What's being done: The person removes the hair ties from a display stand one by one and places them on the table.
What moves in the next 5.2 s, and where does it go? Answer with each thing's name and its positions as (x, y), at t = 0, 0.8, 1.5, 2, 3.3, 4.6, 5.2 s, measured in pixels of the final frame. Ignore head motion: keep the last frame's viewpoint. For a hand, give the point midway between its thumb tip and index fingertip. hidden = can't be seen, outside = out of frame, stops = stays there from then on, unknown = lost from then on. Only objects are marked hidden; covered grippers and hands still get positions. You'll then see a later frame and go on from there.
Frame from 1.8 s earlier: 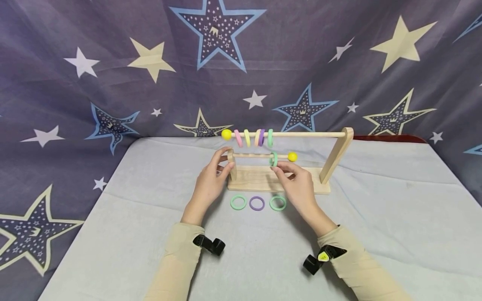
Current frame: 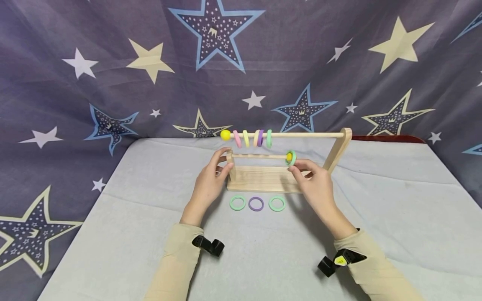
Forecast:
green hair tie: (291, 158) (297, 165) (297, 181) (298, 189) (295, 203) stops
right hand: (285, 165) (290, 172) (296, 188) (298, 196) (295, 207) (328, 175) (337, 163)

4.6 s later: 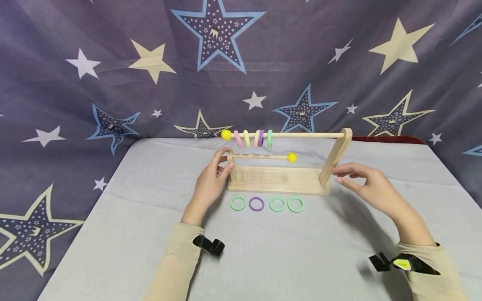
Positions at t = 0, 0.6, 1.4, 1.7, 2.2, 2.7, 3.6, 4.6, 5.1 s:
pink hair tie: (237, 139) (237, 139) (237, 139) (237, 139) (237, 139) (237, 139) (236, 138) (227, 134) (222, 136)
right hand: (329, 175) (337, 163) (323, 161) stops

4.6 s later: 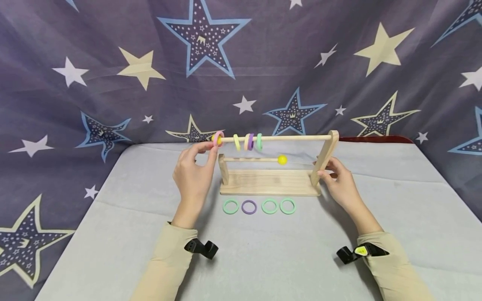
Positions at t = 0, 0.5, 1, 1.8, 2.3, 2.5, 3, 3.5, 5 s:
pink hair tie: (218, 139) (212, 140) (212, 149) (235, 165) (251, 177) (260, 183) (281, 193) (300, 199) (309, 210)
left hand: (210, 145) (209, 147) (211, 156) (228, 172) (244, 183) (252, 188) (274, 197) (294, 201) (302, 211)

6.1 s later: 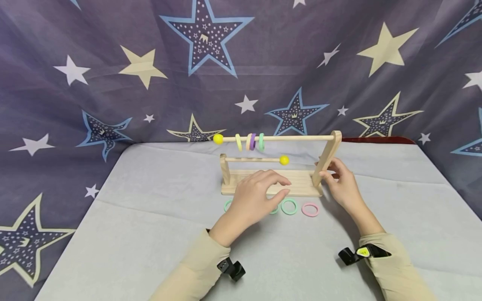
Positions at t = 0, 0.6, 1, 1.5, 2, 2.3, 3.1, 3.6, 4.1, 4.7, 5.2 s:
yellow hair tie: (239, 142) (239, 142) (239, 142) (239, 142) (238, 143) (237, 142) (222, 142) (211, 138) (213, 144) (222, 147) (227, 147)
left hand: (284, 187) (252, 164) (235, 154) (234, 148) (236, 150) (233, 149) (215, 148) (208, 145) (210, 151) (218, 154) (223, 155)

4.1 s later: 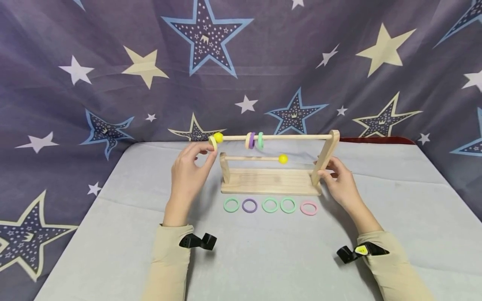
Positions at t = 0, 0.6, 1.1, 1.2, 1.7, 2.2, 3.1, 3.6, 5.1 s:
yellow hair tie: (213, 143) (222, 145) (227, 146) (229, 147) (243, 151) (256, 158) (284, 186) (290, 198) (309, 218)
left hand: (211, 150) (218, 152) (223, 153) (225, 154) (236, 158) (248, 166) (274, 190) (281, 202) (298, 220)

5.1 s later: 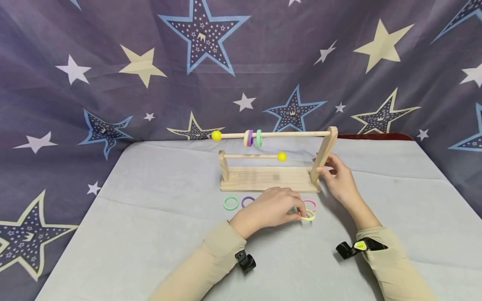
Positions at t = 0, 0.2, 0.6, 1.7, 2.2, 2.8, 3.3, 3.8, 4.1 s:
left hand: (297, 217) (297, 217) (297, 220) (299, 206) (284, 185) (258, 161) (238, 149) (237, 144) (241, 144)

